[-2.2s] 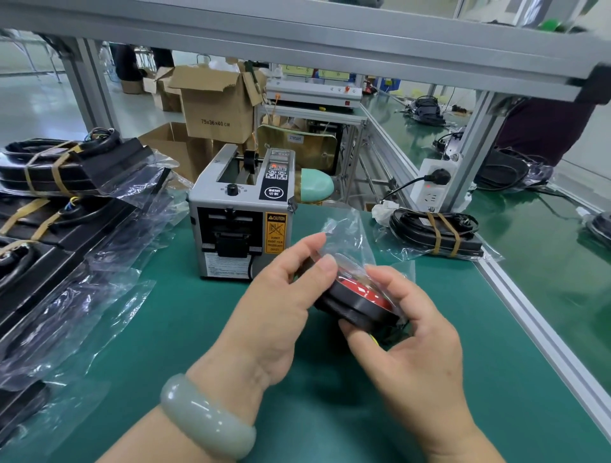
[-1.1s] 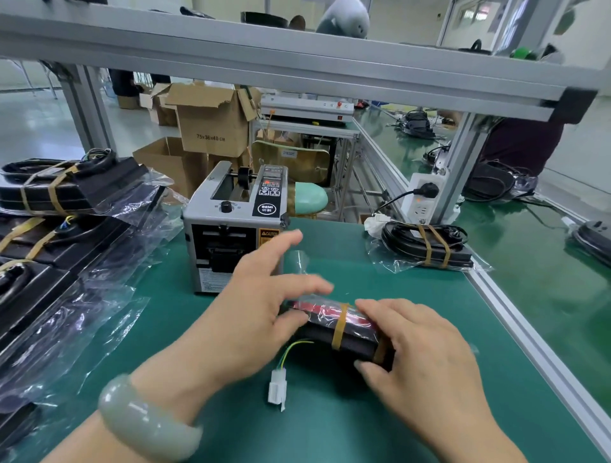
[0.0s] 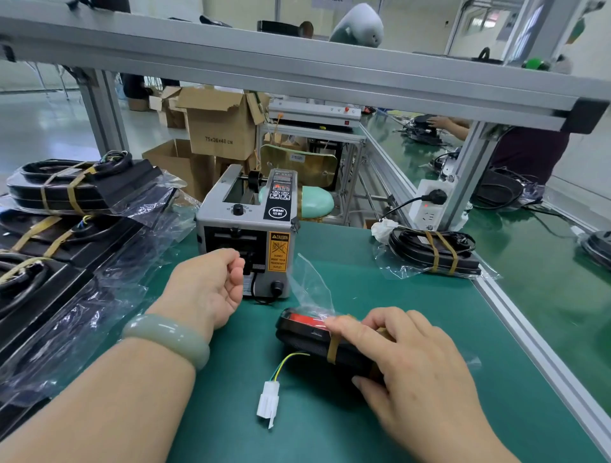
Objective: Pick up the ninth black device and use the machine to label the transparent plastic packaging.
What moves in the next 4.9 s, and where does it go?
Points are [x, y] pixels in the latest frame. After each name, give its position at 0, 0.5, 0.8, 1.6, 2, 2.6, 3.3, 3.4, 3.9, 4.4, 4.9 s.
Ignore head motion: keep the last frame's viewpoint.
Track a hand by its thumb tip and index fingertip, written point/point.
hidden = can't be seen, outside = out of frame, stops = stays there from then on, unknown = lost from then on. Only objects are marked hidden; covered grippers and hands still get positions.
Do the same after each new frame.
black device with rubber bands and plastic film: [334, 344] [334, 344] [335, 343] [339, 336] [338, 336] [336, 336] [335, 333] [335, 331] [330, 334] stops
small piece of tape: hidden hidden [261, 267] [323, 321] [325, 319] [322, 316] [287, 269] [274, 268] [320, 318] stops
left hand: [238, 252]/[240, 254] [229, 245]/[232, 247] [256, 267]/[256, 277] [312, 315]/[326, 331] [316, 310]/[330, 326] [319, 313]/[326, 327] [331, 298]/[292, 264] [309, 279]/[281, 269] [313, 312]/[325, 318] [310, 314]/[321, 328] [313, 311]/[320, 328]
right hand: [360, 410]/[332, 327] [360, 409]/[331, 326] [358, 405]/[332, 325] [351, 398]/[337, 315] [350, 393]/[337, 312] [349, 393]/[336, 312] [348, 387]/[337, 304] [347, 386]/[338, 305] [341, 392]/[332, 311] stops

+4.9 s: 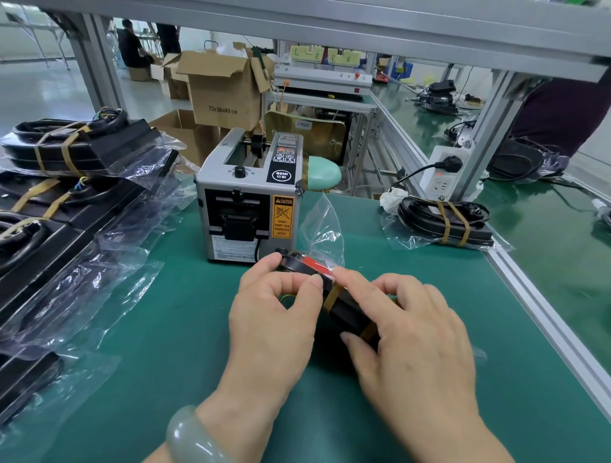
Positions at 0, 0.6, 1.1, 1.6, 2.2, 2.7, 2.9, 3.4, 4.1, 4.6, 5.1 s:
black device with rubber bands and plastic film: [335, 298] [334, 296] [344, 305] [348, 292] [350, 307] [363, 281] [370, 277] [366, 282] [366, 283] stops
small piece of tape: hidden hidden hidden hidden hidden hidden hidden [241, 206] [314, 252] [359, 275] [363, 273]
left hand: [317, 275]/[324, 292] [332, 265]/[307, 235] [346, 292]/[350, 274] [309, 249]/[322, 250] [319, 255]/[325, 263] [242, 219]/[249, 223] [231, 219]/[232, 225] [241, 206]/[242, 214] [328, 248]/[317, 267] [356, 264]/[368, 286] [356, 264]/[366, 281]
right hand: [346, 355]/[338, 272] [344, 349]/[338, 269] [346, 352]/[359, 271] [389, 328]/[390, 263] [406, 292]/[399, 286] [370, 318]/[389, 260] [368, 311]/[404, 250] [362, 318]/[397, 250] [353, 312]/[389, 252] [345, 310]/[386, 254] [344, 305]/[384, 255]

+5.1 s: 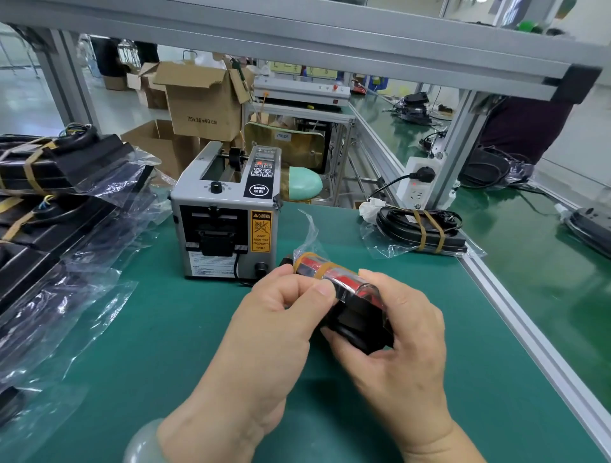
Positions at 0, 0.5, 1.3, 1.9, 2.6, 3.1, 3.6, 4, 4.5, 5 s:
black device with rubber bands and plastic film: [346, 301] [343, 300] [345, 302] [347, 302] [353, 298] [353, 304] [348, 308] [332, 317] [300, 339] [298, 271]
left hand: [332, 281]/[343, 297] [327, 280]/[340, 293] [341, 277]/[345, 295] [337, 283]/[343, 301] [340, 281]/[351, 283] [359, 266]/[350, 244] [364, 257]/[357, 244] [349, 301]/[367, 283] [281, 382]/[285, 317] [276, 273]/[275, 235]
right hand: [323, 321]/[361, 268] [325, 321]/[361, 267] [327, 321]/[362, 269] [326, 320]/[362, 267] [331, 321]/[376, 263] [320, 333]/[369, 265] [324, 336]/[356, 265] [314, 346]/[332, 275] [357, 364]/[363, 297] [326, 342]/[299, 274]

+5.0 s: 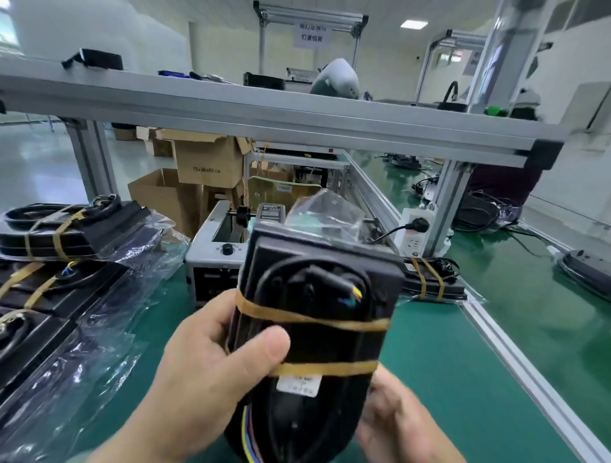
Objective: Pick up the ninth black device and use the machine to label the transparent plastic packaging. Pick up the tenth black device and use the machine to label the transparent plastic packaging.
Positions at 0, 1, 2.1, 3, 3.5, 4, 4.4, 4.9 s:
black device with rubber bands and plastic film: [310, 339] hidden [22, 283] stops
black device with rubber bands and plastic film: [430, 280] [430, 280] [430, 280] [420, 274] [388, 304] [363, 369] [349, 333] [337, 352]

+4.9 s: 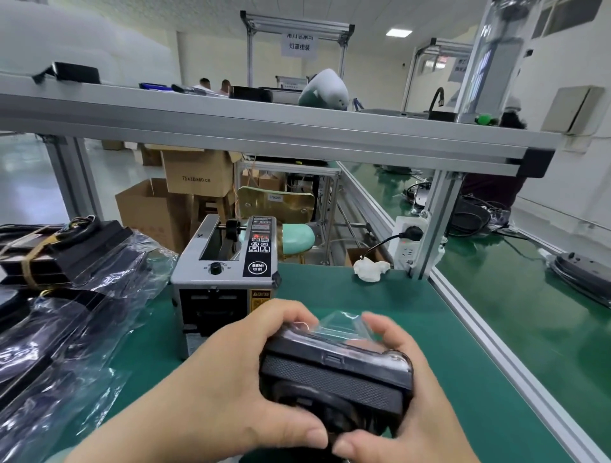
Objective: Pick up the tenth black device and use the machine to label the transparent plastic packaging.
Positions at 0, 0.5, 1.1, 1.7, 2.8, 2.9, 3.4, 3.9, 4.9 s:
black device with rubber bands and plastic film: [334, 387] [357, 371] [350, 381] [343, 389] [339, 391] stops
small piece of tape: hidden hidden hidden hidden [253, 349] [268, 365] [324, 393] [325, 388] [335, 382]
left hand: [320, 460]/[321, 344] [210, 321]/[210, 326] [213, 303]/[216, 310] [203, 313]/[205, 320] [264, 344]/[255, 364] [293, 366]/[270, 363] [318, 372]/[327, 401] [314, 381]/[330, 396] [333, 379]/[309, 371]
right hand: outside/[351, 346] [327, 444]/[357, 360] [320, 448]/[353, 369] [317, 451]/[352, 370] [315, 459]/[348, 374] [314, 455]/[347, 375] [315, 457]/[349, 376] [317, 454]/[348, 371] [320, 446]/[355, 366]

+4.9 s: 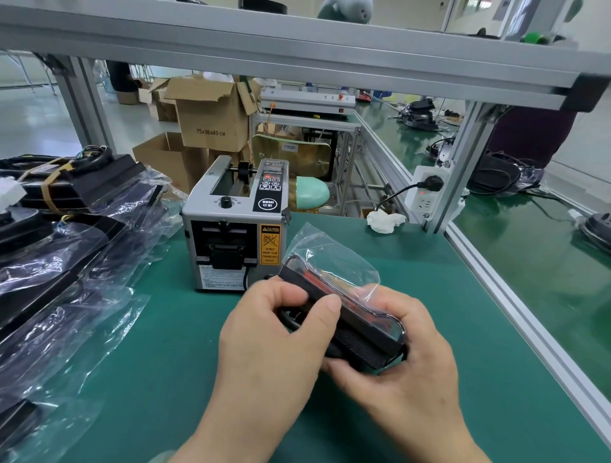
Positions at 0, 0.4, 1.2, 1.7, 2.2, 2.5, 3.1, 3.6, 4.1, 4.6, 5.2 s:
black device with rubber bands and plastic film: [342, 317] [341, 317] [340, 330] [331, 335] [331, 335] [329, 337] [332, 331] stops
small piece of tape: hidden hidden hidden hidden hidden [227, 239] [283, 288] [300, 307] [301, 304] [301, 304] hidden
left hand: [336, 298]/[314, 294] [313, 287]/[317, 260] [281, 288]/[284, 269] [226, 242]/[229, 246] [221, 238]/[224, 244] [219, 236]/[222, 242] [274, 282]/[281, 284] [290, 294]/[305, 301] [291, 292]/[301, 308] [295, 292]/[296, 310] [315, 290]/[315, 284]
right hand: [321, 357]/[359, 288] [322, 371]/[357, 281] [339, 388]/[344, 294] [333, 391]/[335, 306] [331, 392]/[333, 306] [331, 394]/[331, 308] [330, 389]/[338, 306] stops

